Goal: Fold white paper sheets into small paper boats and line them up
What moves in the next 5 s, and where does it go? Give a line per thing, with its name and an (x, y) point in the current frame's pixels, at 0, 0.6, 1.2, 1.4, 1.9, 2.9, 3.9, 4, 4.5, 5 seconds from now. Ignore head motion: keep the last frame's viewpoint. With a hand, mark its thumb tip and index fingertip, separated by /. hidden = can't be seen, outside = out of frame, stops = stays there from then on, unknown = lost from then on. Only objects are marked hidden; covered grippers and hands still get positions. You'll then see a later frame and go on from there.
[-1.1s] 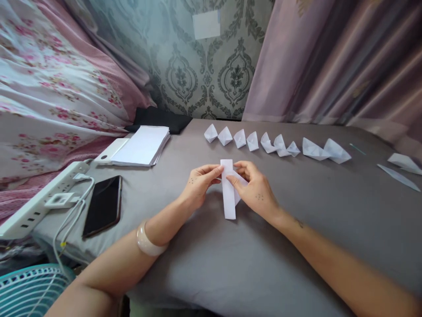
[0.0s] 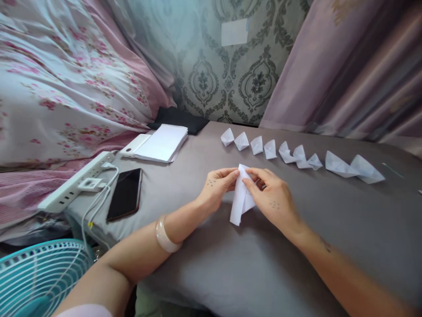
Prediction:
white folded paper: (241, 195) (230, 180) (227, 172) (228, 172) (231, 176) (230, 180) (223, 184) (223, 184) (225, 187) (226, 188)
left hand: (242, 171)/(244, 171) (229, 160)/(233, 158) (226, 156)/(230, 153) (227, 156)/(230, 153) (231, 157)/(235, 154) (232, 159)/(234, 155) (224, 152)/(226, 158) (224, 153)/(226, 158) (225, 156)/(223, 163) (225, 159)/(224, 163)
right hand: (245, 179)/(244, 170) (230, 163)/(230, 157) (231, 161)/(225, 152) (231, 160)/(224, 151) (233, 156)/(229, 157) (232, 156)/(231, 158) (222, 159)/(225, 162) (222, 160)/(223, 162) (222, 163)/(225, 161) (223, 164)/(225, 161)

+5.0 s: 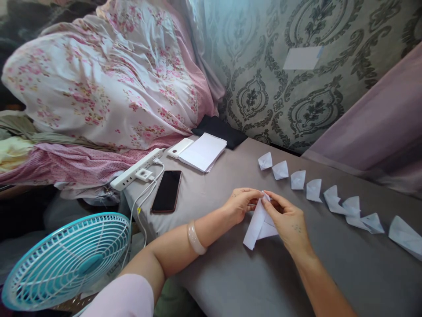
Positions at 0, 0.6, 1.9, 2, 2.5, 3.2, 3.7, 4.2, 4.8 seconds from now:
white folded paper: (260, 223) (260, 225) (258, 224) (259, 225) (259, 226) (258, 226) (259, 227) (258, 227) (271, 206)
left hand: (266, 194)/(262, 196) (267, 195)/(264, 196) (271, 199)/(263, 200) (271, 199)/(263, 200) (271, 197)/(263, 201) (272, 200)/(264, 202) (270, 201)/(265, 203) (269, 200)/(263, 201) (271, 204)/(272, 194)
right hand: (263, 198)/(263, 193) (266, 203)/(262, 192) (262, 201)/(261, 205) (262, 202)/(260, 205) (261, 204)/(260, 209) (262, 204)/(260, 209) (262, 206)/(262, 212) (261, 205)/(259, 210) (270, 199)/(271, 200)

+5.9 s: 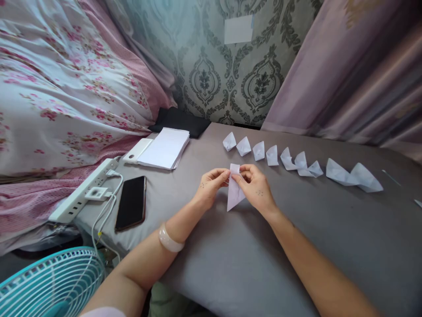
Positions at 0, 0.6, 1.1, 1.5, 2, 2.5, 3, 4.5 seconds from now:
white folded paper: (235, 188) (229, 189) (229, 189) (232, 192) (233, 194) (235, 194) (233, 197) (229, 197)
right hand: (233, 175)/(239, 171) (234, 177)/(232, 172) (235, 178)/(230, 168) (234, 173)/(232, 173) (236, 172)/(233, 175) (237, 172)/(231, 174) (235, 172)/(232, 179) (226, 177)/(227, 173)

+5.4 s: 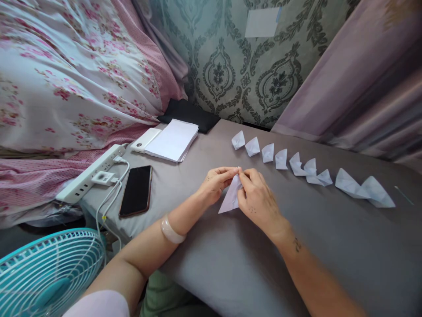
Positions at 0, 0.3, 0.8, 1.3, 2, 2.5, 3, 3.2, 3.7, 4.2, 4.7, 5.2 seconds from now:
white folded paper: (231, 195) (235, 194) (235, 197) (237, 198) (234, 198) (235, 200) (245, 186) (247, 188) (247, 184) (233, 174) (239, 180) (238, 190)
left hand: (239, 170)/(239, 171) (240, 170)/(238, 171) (241, 172)/(238, 175) (242, 173)/(239, 176) (239, 170)/(236, 177) (238, 170)/(233, 176) (244, 175)/(240, 178) (247, 179)/(243, 182) (247, 181)/(245, 179) (238, 183)/(237, 176) (236, 182)/(235, 180) (227, 187)/(235, 184)
right hand: (245, 187)/(235, 169) (243, 176)/(236, 170) (239, 174)/(236, 178) (237, 176)/(238, 179) (235, 175)/(233, 181) (234, 175)/(233, 183) (248, 168)/(245, 172) (250, 169)/(247, 172) (251, 168)/(248, 168) (237, 177)/(247, 159) (243, 181)/(244, 175) (251, 193)/(240, 179)

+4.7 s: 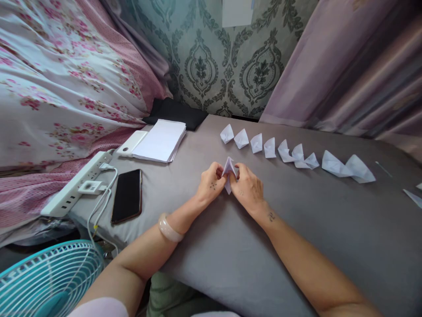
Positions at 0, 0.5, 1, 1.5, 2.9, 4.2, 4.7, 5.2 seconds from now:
white folded paper: (229, 173) (230, 183) (230, 185) (229, 184) (227, 172) (238, 185) (241, 179) (248, 192)
left hand: (226, 175)/(225, 174) (218, 182)/(226, 177) (214, 184)/(225, 185) (220, 182)/(219, 179) (224, 166)/(223, 171) (236, 184)/(234, 186) (238, 179)/(232, 180) (242, 200)/(243, 193)
right hand: (233, 174)/(234, 167) (243, 184)/(231, 172) (244, 189)/(231, 181) (239, 184)/(240, 180) (233, 170)/(232, 172) (235, 173)/(234, 174) (242, 182)/(246, 185) (253, 192)/(256, 188)

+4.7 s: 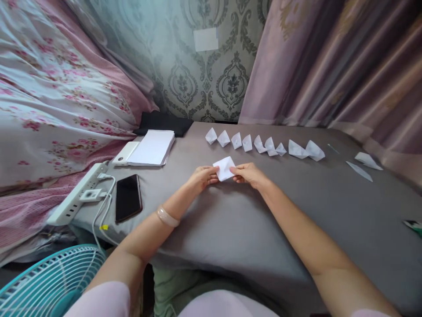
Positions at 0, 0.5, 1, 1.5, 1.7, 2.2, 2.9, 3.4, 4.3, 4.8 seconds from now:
white folded paper: (225, 168) (232, 179) stops
left hand: (222, 168)/(218, 170) (227, 185)/(229, 180) (227, 180)/(225, 180) (224, 179)/(225, 180) (224, 179)/(224, 182) (223, 176)/(221, 179) (223, 176)/(220, 179) (224, 175)/(226, 173) (216, 183)/(223, 182) (217, 183)/(222, 184)
right hand: (225, 170)/(229, 173) (237, 178)/(239, 175) (241, 185)/(234, 178) (240, 182)/(239, 184) (240, 183)/(239, 186) (239, 176)/(240, 182) (238, 175)/(242, 180) (237, 175)/(243, 180) (229, 185)/(230, 179) (230, 182)/(230, 181)

